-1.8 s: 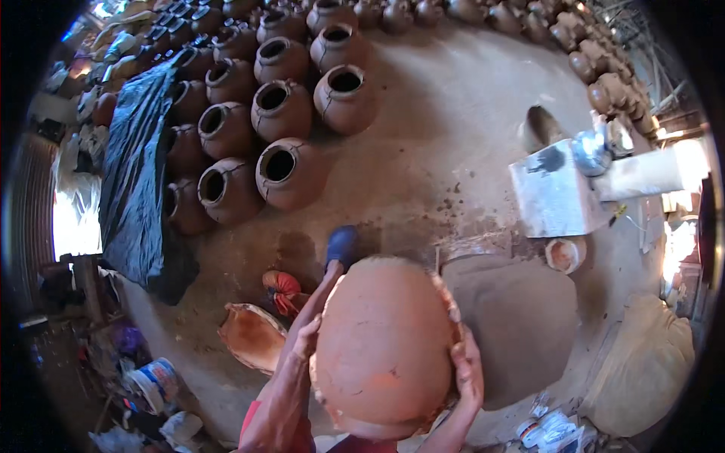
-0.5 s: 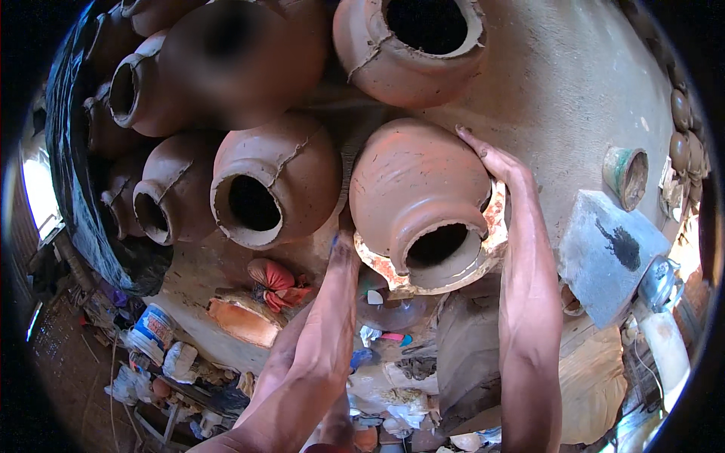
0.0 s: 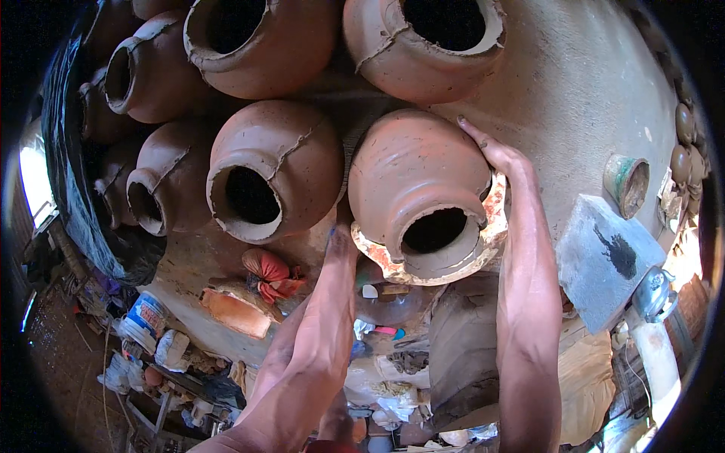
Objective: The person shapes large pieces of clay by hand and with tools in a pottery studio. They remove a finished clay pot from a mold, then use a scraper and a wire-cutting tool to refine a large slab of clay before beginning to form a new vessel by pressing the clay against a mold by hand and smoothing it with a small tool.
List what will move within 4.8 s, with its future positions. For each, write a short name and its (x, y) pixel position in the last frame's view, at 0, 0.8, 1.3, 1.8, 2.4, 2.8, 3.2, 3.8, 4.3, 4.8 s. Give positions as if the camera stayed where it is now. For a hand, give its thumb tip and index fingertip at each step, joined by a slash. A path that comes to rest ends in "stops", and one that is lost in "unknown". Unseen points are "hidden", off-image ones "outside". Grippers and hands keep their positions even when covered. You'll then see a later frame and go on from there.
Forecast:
clay pot in a cream half mold: (424, 195) (422, 187) (424, 192) (428, 191) (427, 186) (429, 184) (429, 180) (425, 170) stops
left hand: (349, 200)/(371, 197) (346, 199)/(370, 195) (345, 214)/(370, 209) (347, 215)/(373, 210) (342, 186)/(372, 177) (341, 182)/(371, 172) (350, 189)/(382, 186) (261, 299)/(261, 281) (269, 370)/(266, 360) (245, 317)/(236, 307)
right hand: (458, 119)/(473, 128) (457, 114)/(461, 115) (462, 116)/(469, 119) (463, 115)/(477, 123) (462, 110)/(468, 121) (465, 111)/(464, 112) (487, 102)/(489, 115) (386, 381)/(390, 363) (362, 396)/(368, 388) (286, 305)/(293, 291)

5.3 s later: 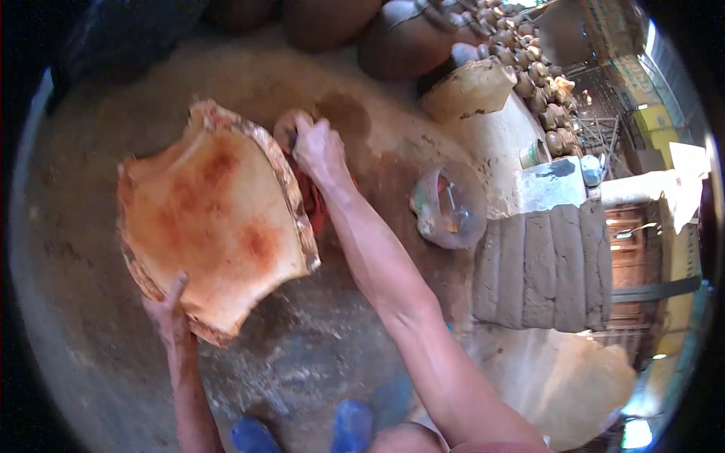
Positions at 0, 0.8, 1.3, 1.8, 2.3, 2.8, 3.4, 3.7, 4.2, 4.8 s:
empty orange-stained half mold: (215, 221) (254, 338) (250, 328) (257, 320) (259, 329) (287, 324) (282, 311) (289, 307) (289, 302) (255, 323)
red cloth dusting pouch: (304, 153) (415, 315) (266, 393) (227, 370) (239, 335) (286, 272) (319, 293) (319, 340) (293, 350) (274, 218)
left hand: (185, 287)/(165, 263) (215, 377)/(175, 339) (165, 325)/(177, 297) (147, 316)/(186, 294) (162, 315)/(191, 292) (225, 293)/(207, 267) (218, 291)/(212, 262) (219, 300)/(214, 268) (217, 301)/(211, 271) (210, 345)/(182, 299)
right hand: (298, 140)/(300, 121) (443, 314)/(454, 299) (276, 390)/(272, 378) (224, 361)/(230, 354) (247, 318)/(259, 314) (295, 246)/(311, 239) (334, 287)/(348, 279) (335, 348)/(348, 339) (298, 351)/(311, 337) (291, 145)/(311, 132)

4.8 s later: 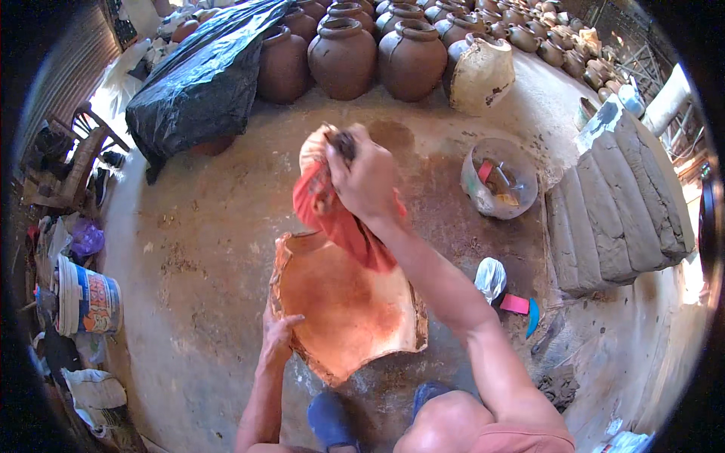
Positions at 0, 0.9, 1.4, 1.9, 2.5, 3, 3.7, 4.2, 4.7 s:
empty orange-stained half mold: (346, 304) (325, 314) stops
pink plastic scraper: (515, 304) (525, 305) (494, 357) (539, 182) (514, 172) (671, 145) (629, 106) (674, 277) (653, 189)
left hand: (304, 318)/(286, 286) (275, 312)/(265, 298) (284, 373)/(244, 351) (505, 304)/(470, 288) (517, 246)/(491, 235) (633, 132)/(610, 135) (616, 111)/(605, 129) (647, 264)/(625, 290) (658, 257)/(649, 284)
right hand: (330, 148)/(341, 139) (525, 302)/(539, 289) (497, 361)/(504, 355) (545, 188)/(544, 186) (519, 176)/(521, 177) (673, 147)/(673, 149) (637, 119)/(632, 113) (686, 268)/(680, 256) (666, 191)/(659, 185)

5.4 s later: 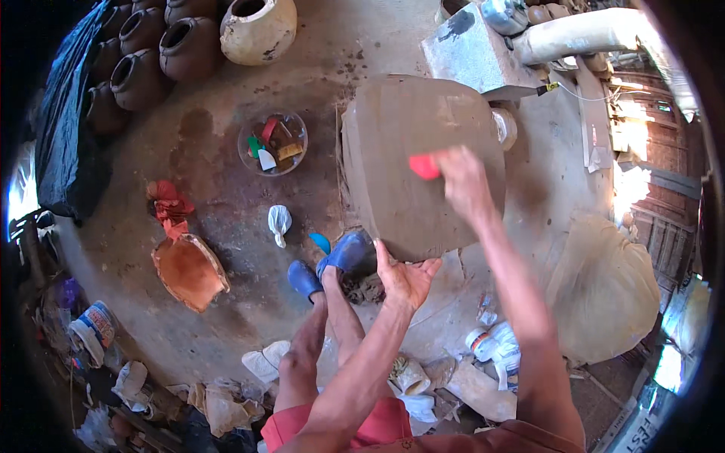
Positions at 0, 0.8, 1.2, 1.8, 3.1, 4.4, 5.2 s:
pink plastic scraper: (426, 165) (453, 172) (467, 129) (458, 262) (383, 238) hidden hidden
long dark flat blade: hidden hidden hidden (522, 174) hidden (526, 225) (544, 140)
left hand: (382, 242)/(418, 241) (379, 243)/(418, 239) (397, 269)/(421, 254) (447, 257)/(474, 240) (376, 296)/(398, 282) (532, 184)/(521, 166) (559, 200)/(559, 201)
right hand: (457, 170)/(445, 159) (480, 177)/(471, 170) (501, 142)/(490, 131) (495, 253)/(489, 243) (405, 261)/(407, 245) (524, 263)/(523, 253) (572, 239)/(561, 232)

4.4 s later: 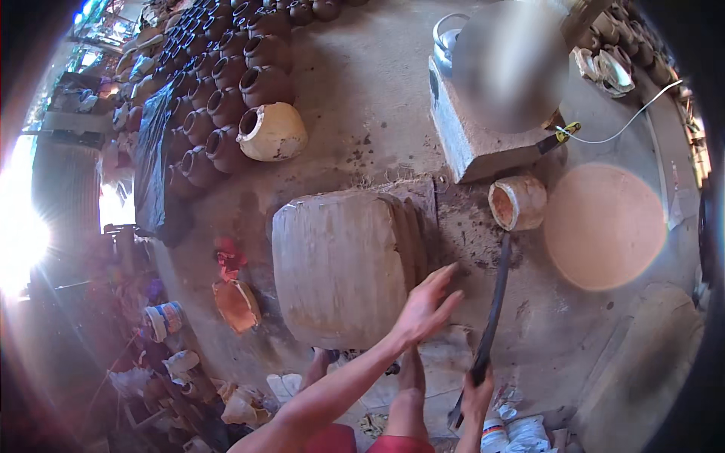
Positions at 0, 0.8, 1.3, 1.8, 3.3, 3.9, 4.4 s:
long dark flat blade: (491, 326) (478, 229) (379, 188) (303, 219) (328, 226) (328, 234) (340, 299)
left hand: (449, 291)/(445, 266) (468, 317)/(474, 317) (376, 316)/(365, 271) (253, 234)/(250, 214) (263, 241)/(270, 225) (265, 243)/(272, 231) (272, 296)/(279, 285)
right hand: (465, 372)/(477, 360) (483, 370)/(490, 354) (453, 302)/(474, 267) (411, 209)/(405, 186) (426, 215)/(414, 198) (433, 225)/(430, 213) (447, 309)/(443, 291)

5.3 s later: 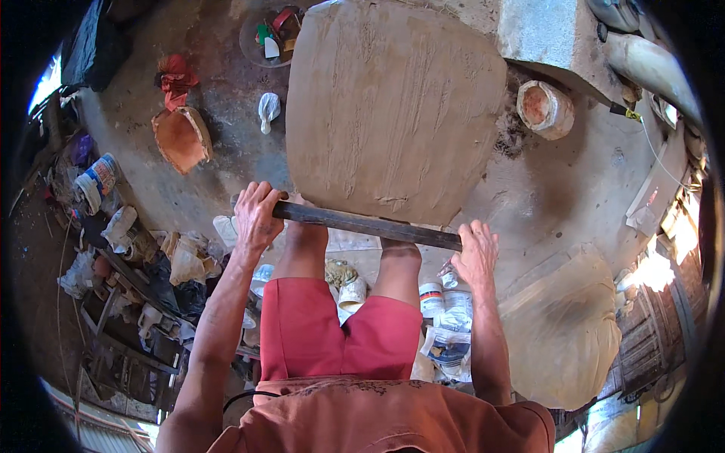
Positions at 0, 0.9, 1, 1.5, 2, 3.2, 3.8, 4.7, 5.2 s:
long dark flat blade: (365, 224) (379, 247) (383, 261) (401, 268) (548, 253) (536, 242) (539, 265) (506, 151) (502, 150)
left hand: (274, 211)/(282, 199) (293, 251)/(296, 237) (298, 264)/(301, 249) (351, 269)/(349, 266) (498, 279)/(504, 271) (514, 251)/(517, 249) (523, 220)/(539, 197) (384, 244)/(381, 237) (320, 217)/(320, 207)
right hand: (460, 252)/(463, 238) (467, 255)/(470, 242) (466, 266)/(470, 254) (479, 332)/(488, 323) (452, 340)/(453, 330) (464, 302)/(464, 301) (470, 295)/(470, 294) (475, 143)/(466, 152) (410, 214)/(407, 211)

